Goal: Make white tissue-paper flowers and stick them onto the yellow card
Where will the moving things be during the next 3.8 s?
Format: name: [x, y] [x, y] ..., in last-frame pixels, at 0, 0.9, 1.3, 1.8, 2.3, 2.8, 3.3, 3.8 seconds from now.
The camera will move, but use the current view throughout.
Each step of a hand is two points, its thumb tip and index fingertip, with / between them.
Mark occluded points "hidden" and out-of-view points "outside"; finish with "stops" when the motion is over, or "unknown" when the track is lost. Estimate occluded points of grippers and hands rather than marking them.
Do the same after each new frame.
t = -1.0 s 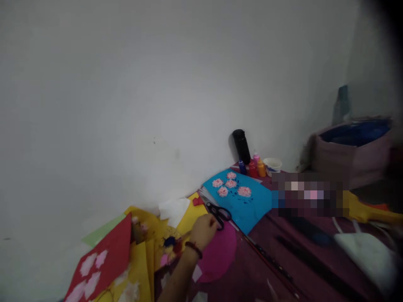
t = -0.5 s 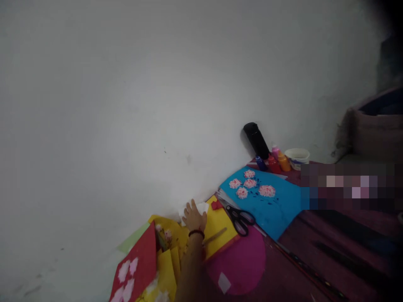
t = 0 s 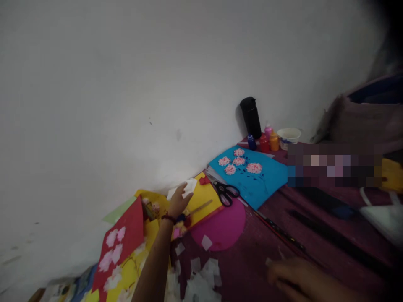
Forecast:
yellow card sheet: [203, 201] [203, 201] [205, 198] [207, 197] [208, 194] [210, 193] [215, 190] [213, 197]
left hand: [190, 193]/[187, 185] [206, 204]/[205, 209] [205, 207]/[211, 205] [215, 210]/[213, 201] [214, 206]/[213, 201] [214, 205]/[213, 200] [208, 206]/[211, 203] [207, 215]/[212, 212]

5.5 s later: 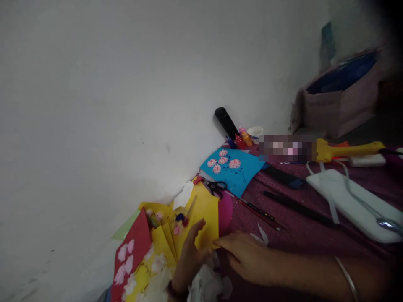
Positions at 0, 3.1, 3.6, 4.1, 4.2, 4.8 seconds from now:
yellow card sheet: [203, 222] [267, 273] stops
left hand: [209, 240]/[203, 219] outside unknown

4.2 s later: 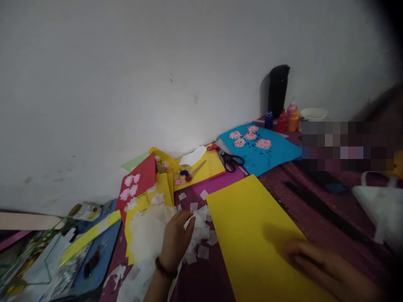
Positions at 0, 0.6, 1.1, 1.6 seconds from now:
yellow card sheet: [258, 243] [258, 243] [271, 242] [257, 233]
left hand: [195, 219]/[197, 218] [200, 193]/[198, 197] [260, 272]/[267, 276] [256, 266]/[264, 268]
right hand: [290, 259]/[288, 265] [291, 253]/[288, 263] [305, 227]/[294, 229] unknown

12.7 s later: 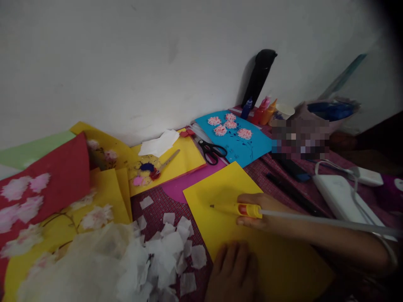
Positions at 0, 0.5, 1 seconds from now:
yellow hot glue gun: [244, 210] [239, 208] [236, 200]
left hand: [264, 285]/[255, 257] [262, 288]/[256, 258] [254, 270]/[254, 258]
right hand: [237, 219]/[247, 217] [234, 217]/[242, 213] [231, 207]/[239, 208]

